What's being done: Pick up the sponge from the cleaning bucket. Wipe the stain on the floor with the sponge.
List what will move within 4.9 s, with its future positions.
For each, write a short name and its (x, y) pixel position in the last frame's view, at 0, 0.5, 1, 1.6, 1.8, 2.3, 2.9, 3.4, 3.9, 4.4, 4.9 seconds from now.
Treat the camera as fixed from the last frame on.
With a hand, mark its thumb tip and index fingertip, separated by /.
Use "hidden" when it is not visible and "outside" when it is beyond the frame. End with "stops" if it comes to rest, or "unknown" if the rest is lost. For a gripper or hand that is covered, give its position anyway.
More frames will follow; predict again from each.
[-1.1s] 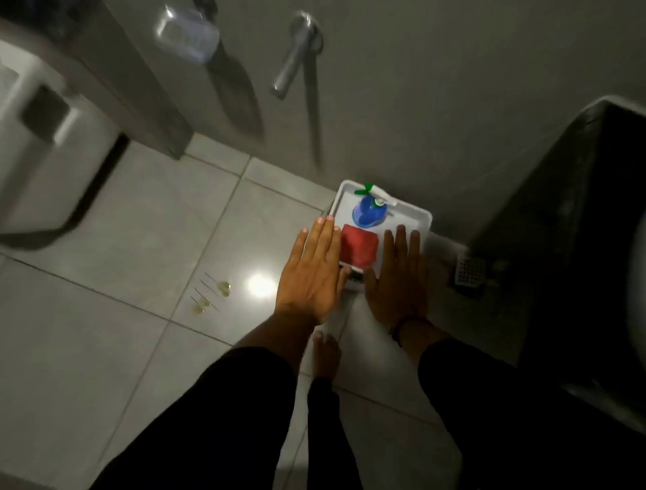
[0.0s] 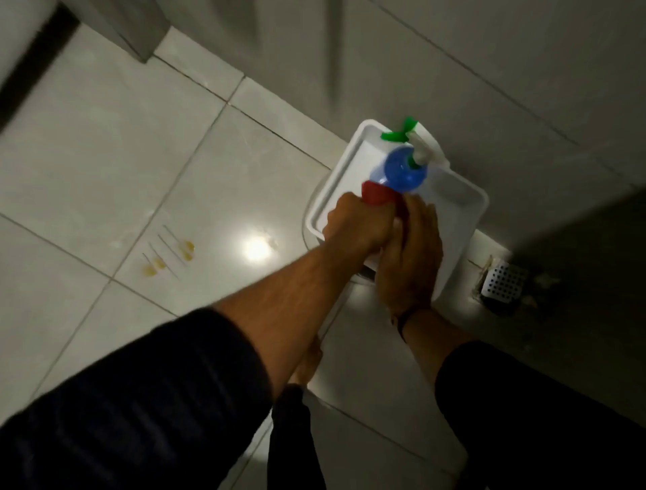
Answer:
red sponge cloth: (378, 198) (197, 311) (189, 215) (137, 235) (164, 301) (149, 297) (173, 270) (157, 282) (122, 272) (143, 295) (195, 327)
left hand: (390, 196)/(377, 212) (185, 289)/(199, 302) (124, 307)/(100, 302) (132, 306)/(108, 293) stops
right hand: (382, 222)/(401, 199) (180, 321)/(178, 289) (188, 227)/(186, 206) (130, 255)/(125, 226) (164, 315)/(149, 297) (145, 313)/(127, 295) (172, 285)/(156, 262) (161, 294)/(148, 276) (127, 287)/(105, 270) (147, 307)/(136, 291) (193, 342)/(172, 329)

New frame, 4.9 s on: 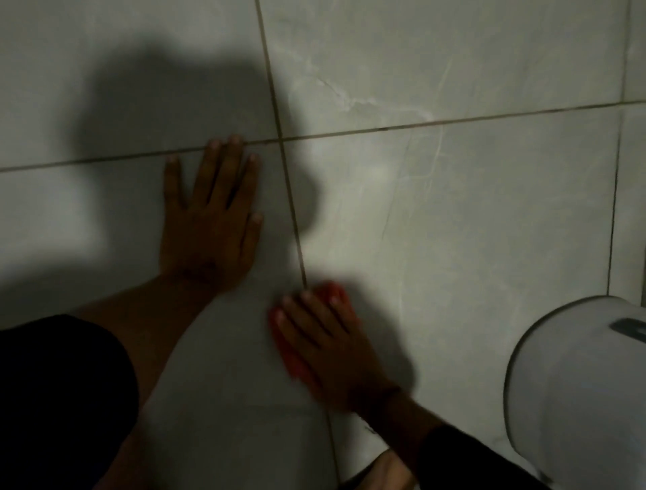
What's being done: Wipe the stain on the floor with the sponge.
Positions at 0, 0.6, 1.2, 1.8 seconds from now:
red sponge cloth: (313, 331) (352, 347) (338, 297) outside
left hand: (251, 212)/(243, 154) (254, 213)/(245, 156) (254, 218)/(247, 159) outside
right hand: (291, 351)/(281, 305) (323, 361)/(325, 317) (307, 320)/(323, 266) outside

